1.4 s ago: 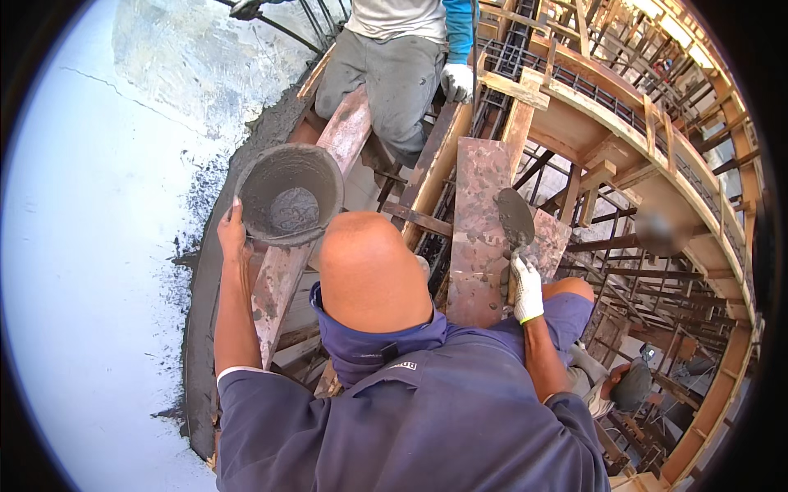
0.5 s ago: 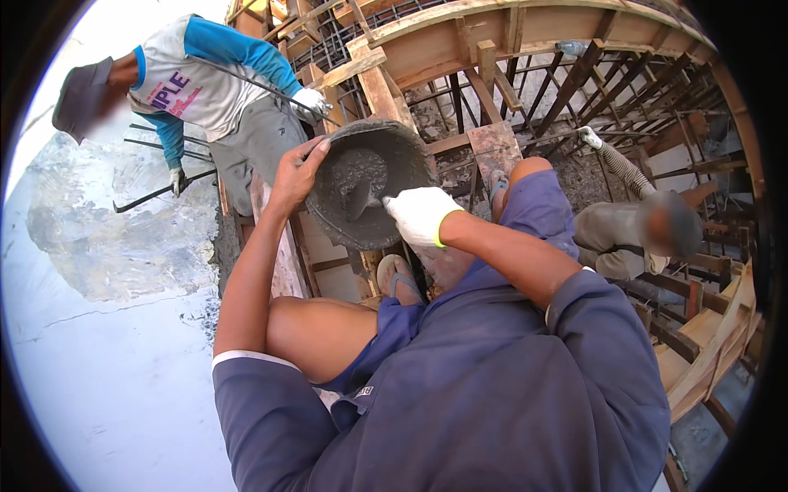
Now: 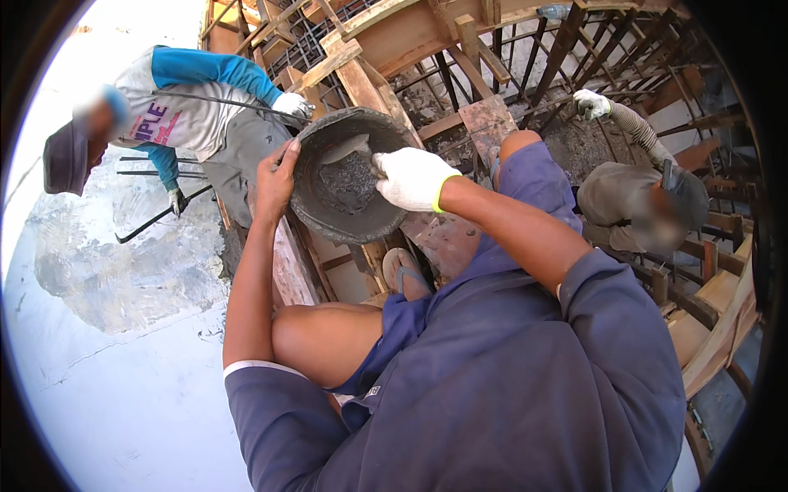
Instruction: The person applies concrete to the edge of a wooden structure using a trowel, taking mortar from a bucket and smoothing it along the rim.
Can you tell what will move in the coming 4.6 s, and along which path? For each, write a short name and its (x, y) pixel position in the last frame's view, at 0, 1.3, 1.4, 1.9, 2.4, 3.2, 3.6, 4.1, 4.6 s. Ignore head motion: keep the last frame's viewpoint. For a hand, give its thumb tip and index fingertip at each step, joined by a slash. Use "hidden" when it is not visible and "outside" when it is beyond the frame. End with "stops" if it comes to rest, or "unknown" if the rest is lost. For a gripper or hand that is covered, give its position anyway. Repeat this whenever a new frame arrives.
round-bladed trowel with wooden handle: (355, 151) (350, 179) (358, 180) (384, 175) (420, 150) (398, 185) (364, 187) (242, 204) (248, 272)
mortar-coated orange bucket: (351, 175) (369, 178) (368, 176) (373, 171) (385, 168) (385, 178) (329, 194) (279, 327) (286, 386)
left hand: (298, 145)/(300, 142) (354, 118)/(353, 118) (357, 118)/(357, 117) (358, 113)/(355, 113) (372, 108)/(363, 110) (377, 123)/(372, 115) (271, 186)/(282, 186) (244, 356)/(254, 354) (257, 417)/(268, 420)
right hand: (386, 180)/(383, 176) (371, 166)/(375, 163) (385, 168)/(388, 166) (419, 186)/(414, 177) (417, 158)/(428, 166) (408, 179)/(419, 191) (397, 163)/(386, 182) (259, 235)/(260, 215) (275, 277)/(277, 276)

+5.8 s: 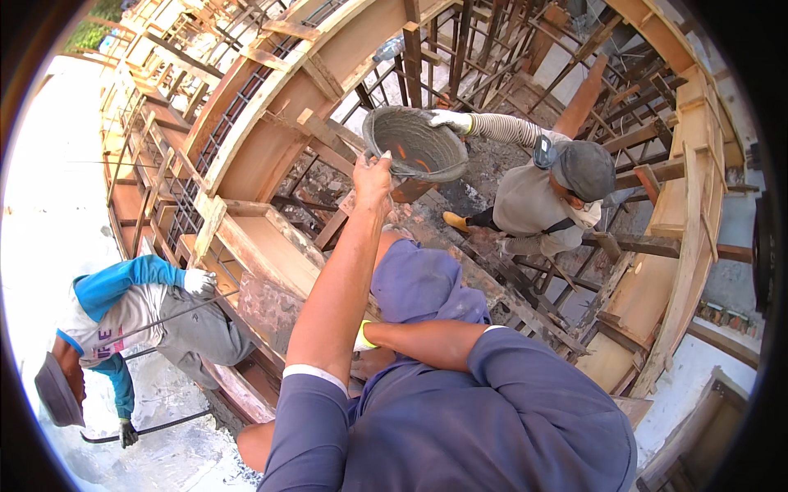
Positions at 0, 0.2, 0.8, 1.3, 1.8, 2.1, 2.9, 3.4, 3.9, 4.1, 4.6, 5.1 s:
round-bladed trowel with wooden handle: (300, 340) (296, 330) (238, 323) outside (298, 488) (313, 482) (306, 475) hidden hidden hidden hidden hidden
mortar-coated orange bucket: (412, 150) (420, 133) hidden hidden hidden hidden hidden hidden hidden hidden hidden hidden
mortar-coated orange bucket: hidden hidden hidden hidden hidden hidden hidden hidden (484, 170) (484, 170) (357, 171) (371, 184)
left hand: (389, 152)/(382, 147) (405, 143)/(381, 131) (288, 290)/(289, 284) (203, 439)/(204, 420) (302, 479)/(308, 481) (316, 478)/(322, 481) (300, 469)/(302, 476) (183, 419)/(177, 409) (224, 379)/(220, 370) (227, 391)/(224, 385) (233, 386)/(229, 381) (239, 374)/(232, 368)
right hand: (322, 345)/(315, 343) (333, 324)/(321, 326) (315, 271)/(307, 257) (247, 409)/(216, 387) (315, 277)/(308, 262) (350, 273)/(348, 268) (357, 241)/(359, 227) (396, 181)/(389, 184) (379, 171)/(374, 176) (412, 151)/(405, 154) (371, 138)/(356, 144) (382, 156)/(370, 160)

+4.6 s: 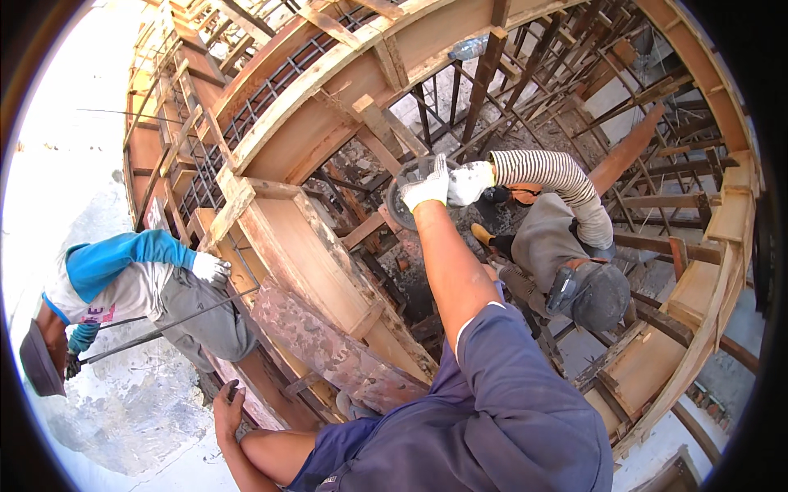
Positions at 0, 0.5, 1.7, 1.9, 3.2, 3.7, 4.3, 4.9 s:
mortar-coated orange bucket: (421, 193) (430, 206) (199, 482) (204, 477) (182, 434) stops
mortar-coated gray bucket: hidden hidden hidden hidden (494, 176) (432, 217) (411, 227) (232, 396)
left hand: (242, 392)/(236, 384) (251, 384)/(242, 374) (283, 484)/(272, 474) (276, 481)/(265, 470) (281, 432)/(266, 414) (279, 417)/(262, 398) (288, 429)/(270, 404) outside/(274, 490)
right hand: (440, 154)/(420, 155) (446, 175)/(431, 175) (187, 432)/(195, 424) (197, 438)/(200, 432) (471, 191)/(469, 203) (439, 187)/(426, 190) (411, 191)/(412, 204) (196, 406)/(214, 406)

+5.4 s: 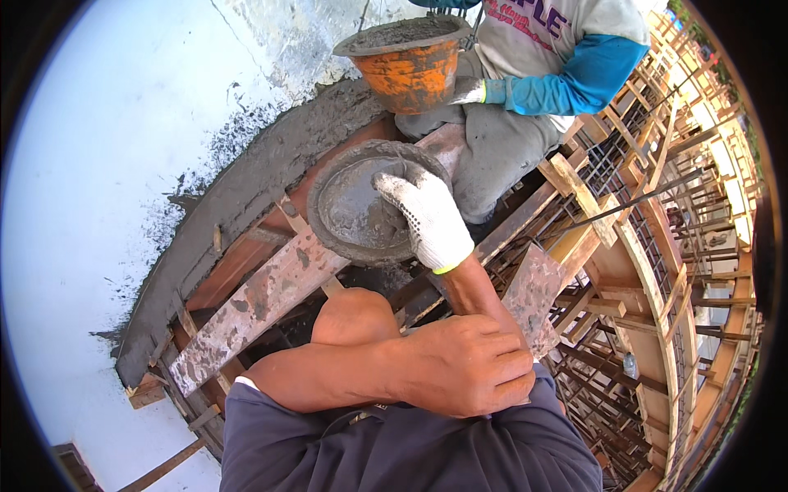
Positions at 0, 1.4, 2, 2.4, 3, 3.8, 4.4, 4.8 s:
round-bladed trowel with wooden handle: (218, 235) (218, 235) (214, 231) (205, 216) (377, 227) (573, 374) (577, 341) (533, 352)
mortar-coated orange bucket: (406, 64) (547, 316) (551, 317) (551, 317) (551, 317) (550, 325) (563, 370) (558, 375)
mortar-coated gray bucket: (378, 203) (559, 464) stops
left hand: (514, 388)/(524, 371) (230, 210)/(228, 210) (217, 227)/(214, 243) (204, 218)/(213, 223) (317, 283)/(357, 257) (573, 278)/(567, 265) (584, 330)/(585, 304) (581, 336)/(581, 317)
right hand: (383, 179)/(379, 180) (595, 336)/(592, 327) (618, 345)/(632, 344) (621, 348)/(640, 340) (492, 365)/(500, 317) (547, 404)/(550, 388) (550, 363)/(552, 354) (533, 377)/(533, 363)

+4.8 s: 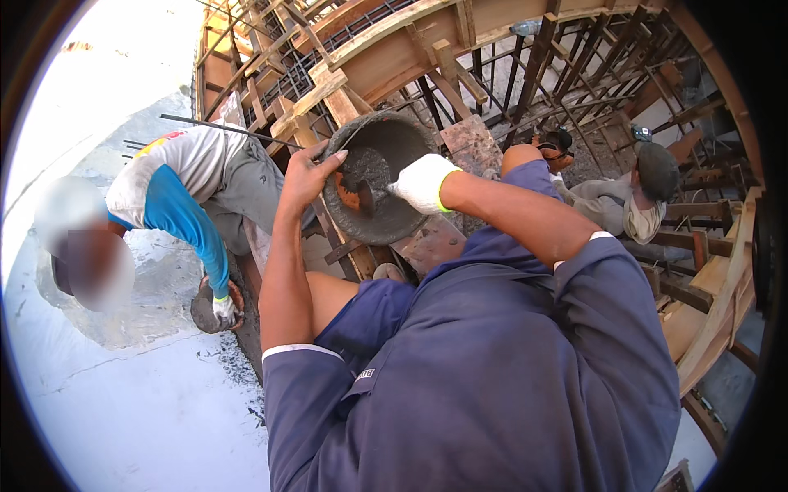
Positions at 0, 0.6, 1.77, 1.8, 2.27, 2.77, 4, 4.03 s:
round-bladed trowel with wooden handle: (372, 196) (367, 155) (388, 155) (387, 156) (384, 186) (388, 203) (155, 321) (152, 326)
mortar-coated orange bucket: (380, 177) (386, 176) (389, 177) (387, 177) (375, 177) (371, 170) (243, 432) (250, 434)
left hand: (344, 153)/(341, 146) (352, 151)/(344, 141) (363, 144)/(353, 136) (363, 142)/(354, 135) (366, 136)/(358, 123) (351, 132)/(345, 123) (244, 470)/(249, 468) (249, 471)/(254, 469)
right hand: (408, 192)/(402, 187) (400, 176)/(400, 173) (418, 170)/(420, 167) (418, 166)/(421, 164) (407, 181)/(418, 177) (415, 187)/(415, 205) (192, 307)/(185, 292) (189, 311)/(183, 295)

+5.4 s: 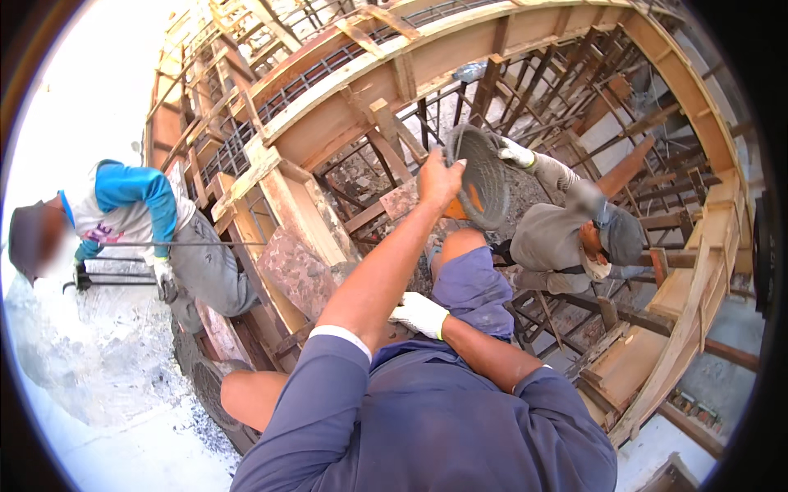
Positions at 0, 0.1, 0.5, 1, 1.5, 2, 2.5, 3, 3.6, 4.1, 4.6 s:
round-bladed trowel with wooden handle: (351, 276) (366, 271) (390, 271) (384, 269) (381, 262) (339, 269) (323, 269) (334, 242) (306, 315) (282, 332) (315, 299)
mortar-coated orange bucket: (472, 178) (472, 184) (450, 213) hidden hidden hidden hidden hidden hidden hidden hidden
mortar-coated gray bucket: (219, 391) (219, 391) (219, 391) (219, 391) (229, 378) (226, 349) (299, 296) (293, 288) (310, 278) (297, 296) (303, 290)
left hand: (466, 159)/(454, 153) (490, 159)/(476, 152) (384, 170)/(372, 161) (198, 352)/(177, 345) (221, 419)/(233, 413) (178, 359)/(185, 353) (235, 294)/(246, 287) (225, 270)/(236, 267) (244, 240)/(256, 242) (235, 248)/(247, 254) (243, 240)/(251, 242)
right hand: (389, 314)/(388, 311) (400, 302)/(395, 298) (409, 290)/(403, 279) (404, 285)/(400, 278) (399, 283)/(396, 273) (369, 296)/(364, 286) (339, 291)/(339, 296) (364, 252)/(369, 235) (334, 330)/(345, 329) (314, 343)/(316, 335) (345, 313)/(343, 303)

